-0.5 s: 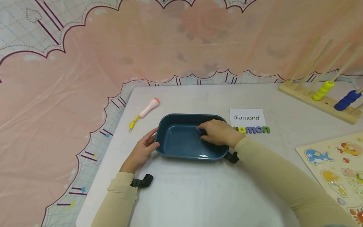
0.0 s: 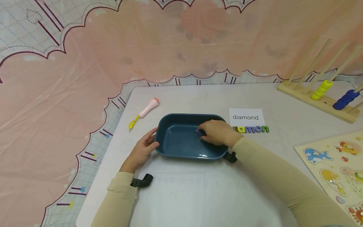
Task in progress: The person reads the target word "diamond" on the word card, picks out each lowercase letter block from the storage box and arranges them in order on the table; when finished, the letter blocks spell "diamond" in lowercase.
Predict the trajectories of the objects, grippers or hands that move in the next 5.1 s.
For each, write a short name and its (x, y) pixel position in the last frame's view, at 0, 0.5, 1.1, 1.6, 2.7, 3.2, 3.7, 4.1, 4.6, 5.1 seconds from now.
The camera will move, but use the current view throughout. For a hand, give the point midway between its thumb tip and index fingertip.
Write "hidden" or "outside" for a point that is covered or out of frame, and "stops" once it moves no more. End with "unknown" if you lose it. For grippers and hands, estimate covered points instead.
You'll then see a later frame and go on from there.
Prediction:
purple letter d block: (200, 132) (201, 133) (202, 133) (201, 131) (200, 130) (205, 126) (219, 125) (225, 127) (213, 136) (213, 136)
right hand: (195, 134) (196, 136) (196, 135) (196, 133) (195, 130) (200, 127) (214, 125) (222, 126) (222, 127) (211, 130)

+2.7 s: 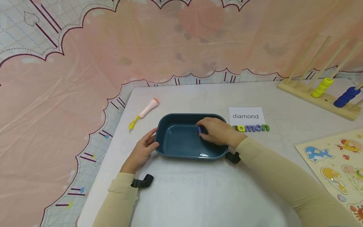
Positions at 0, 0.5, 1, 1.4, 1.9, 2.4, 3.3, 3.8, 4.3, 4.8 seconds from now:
purple letter d block: (200, 130) (204, 126) (218, 125) (225, 127) (212, 136) (212, 136) hidden hidden hidden hidden
right hand: (195, 130) (200, 127) (214, 125) (222, 126) (222, 126) (211, 130) (200, 135) (195, 136) (194, 138) (189, 138)

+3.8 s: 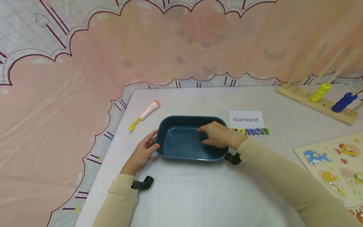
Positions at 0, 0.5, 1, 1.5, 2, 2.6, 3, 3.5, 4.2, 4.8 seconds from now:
purple letter d block: hidden hidden hidden hidden hidden hidden (198, 134) (202, 131) (211, 127) (225, 123)
right hand: (195, 137) (194, 139) (190, 139) (194, 138) (195, 138) (192, 137) (192, 134) (196, 131) (207, 126) (219, 123)

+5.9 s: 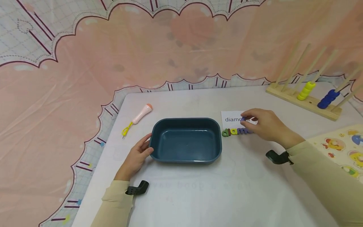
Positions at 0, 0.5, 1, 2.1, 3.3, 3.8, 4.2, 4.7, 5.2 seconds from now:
purple letter d block: (243, 119) (249, 120) (255, 119) (262, 120) (264, 125) (265, 134) (265, 134) (265, 133) (265, 129)
right hand: (237, 121) (243, 120) (249, 121) (258, 121) (259, 125) (261, 127) (262, 130) (261, 132) (261, 129)

